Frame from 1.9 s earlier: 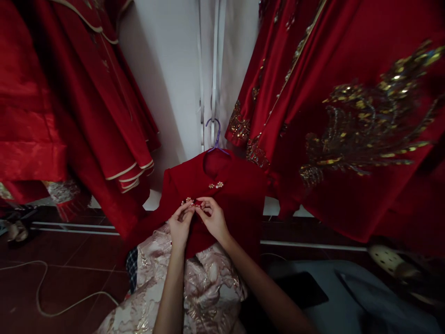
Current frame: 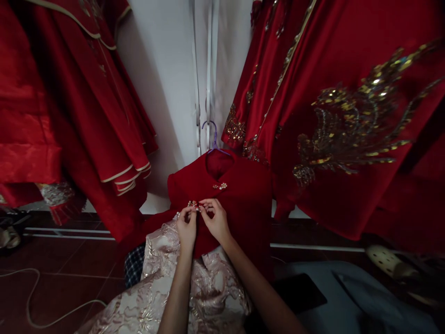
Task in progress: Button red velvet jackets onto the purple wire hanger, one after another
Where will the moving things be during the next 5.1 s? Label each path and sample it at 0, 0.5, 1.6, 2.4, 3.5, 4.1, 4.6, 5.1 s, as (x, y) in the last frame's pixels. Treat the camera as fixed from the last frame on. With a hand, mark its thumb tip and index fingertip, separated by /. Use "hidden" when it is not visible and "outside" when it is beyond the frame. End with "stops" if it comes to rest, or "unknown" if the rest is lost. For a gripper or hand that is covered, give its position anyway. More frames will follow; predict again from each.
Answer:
left hand: (195, 210)/(196, 209) (206, 226)/(206, 225) (203, 229)/(204, 225) (210, 226)/(208, 226) (208, 232)/(208, 228) (209, 232)/(210, 230) (205, 230)/(205, 230) (209, 233)/(209, 229)
right hand: (203, 208)/(201, 203) (232, 226)/(223, 225) (217, 227)/(219, 222) (217, 226)/(216, 219) (212, 226)/(210, 222) (213, 226)/(210, 223) (224, 229)/(218, 214) (218, 231)/(215, 223)

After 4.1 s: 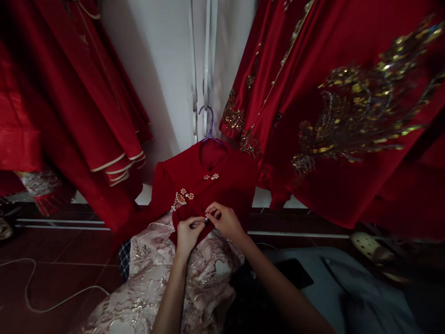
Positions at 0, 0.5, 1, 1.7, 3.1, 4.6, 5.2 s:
red velvet jacket: (205, 193) (206, 194) (205, 195) (206, 195) (214, 194) (217, 194) (200, 168)
left hand: (205, 223)/(206, 220) (202, 221)/(201, 221) (205, 224)/(205, 220) (200, 216)/(199, 216) (213, 180)/(210, 177) (212, 177)/(216, 176) (157, 167)/(157, 156)
right hand: (210, 217)/(206, 213) (221, 220)/(215, 205) (215, 222)/(212, 214) (213, 220)/(210, 219) (210, 223)/(206, 223) (237, 182)/(236, 181) (223, 163)/(230, 167)

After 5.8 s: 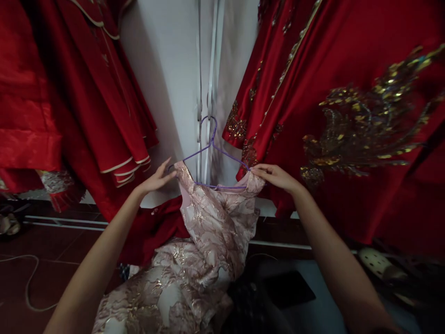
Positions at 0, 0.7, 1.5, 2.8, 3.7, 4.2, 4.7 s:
red velvet jacket: (154, 230) (154, 230) (154, 230) (154, 230) (159, 234) (157, 223) (181, 208)
pink brocade dress: (200, 254) (198, 258) (203, 257) (205, 256) (203, 253) (205, 255) (207, 264)
left hand: (174, 177)/(174, 167) (165, 187)/(164, 191) (213, 200)/(215, 198) (169, 186)/(170, 185) (172, 211)/(165, 193) (161, 187)/(159, 191) (202, 156)/(198, 153)
right hand: (254, 173)/(249, 174) (260, 195)/(258, 196) (282, 171)/(280, 171) (257, 161)/(256, 162) (253, 164)/(254, 167) (252, 165)/(254, 168) (249, 170)/(253, 178)

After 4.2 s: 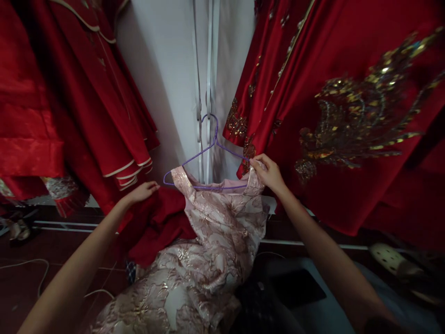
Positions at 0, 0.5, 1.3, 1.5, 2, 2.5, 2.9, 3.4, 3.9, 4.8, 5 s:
red velvet jacket: (159, 223) (178, 206) (174, 203) (183, 197) (185, 192) (197, 195) (207, 184) (212, 192) (212, 194) (210, 198) (211, 199)
pink brocade dress: (205, 252) (204, 259) (187, 281) stops
left hand: (162, 188)/(160, 192) (201, 155)/(197, 153) (187, 166)/(189, 169) (188, 167)/(186, 171) (190, 168)/(188, 172) (196, 173)/(193, 175) (189, 174)/(186, 174) (214, 198)/(214, 192) (209, 200)/(205, 197) (213, 195)/(214, 196) (214, 195)/(215, 192)
right hand: (252, 162)/(254, 165) (249, 167)/(253, 175) (213, 183)/(212, 180) (232, 161)/(230, 155) (282, 170)/(275, 162) (250, 162)/(248, 169) (218, 186)/(222, 184) (218, 192)/(220, 191) (218, 199)/(217, 194) (216, 194)/(215, 185) (217, 197)/(216, 182)

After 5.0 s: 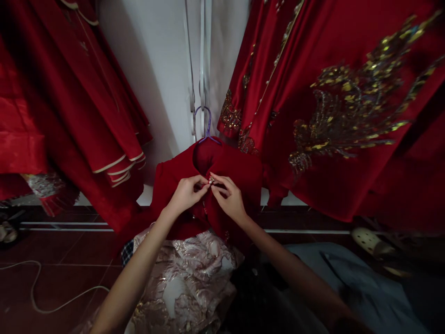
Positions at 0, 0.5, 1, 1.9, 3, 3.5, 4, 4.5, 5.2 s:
left hand: (210, 188)/(211, 186) (211, 187)/(215, 182) (200, 200)/(199, 198) (187, 198)/(182, 197) (183, 193)/(181, 191) (184, 196)/(183, 191) (183, 195)/(183, 191) (184, 196)/(182, 194) (196, 223)/(191, 216)
right hand: (213, 191)/(212, 175) (228, 197)/(229, 185) (212, 206)/(211, 200) (207, 207)/(211, 199) (187, 191)/(188, 191) (188, 191)/(189, 191) (189, 191)/(189, 191) (191, 191)/(189, 191) (210, 227)/(212, 220)

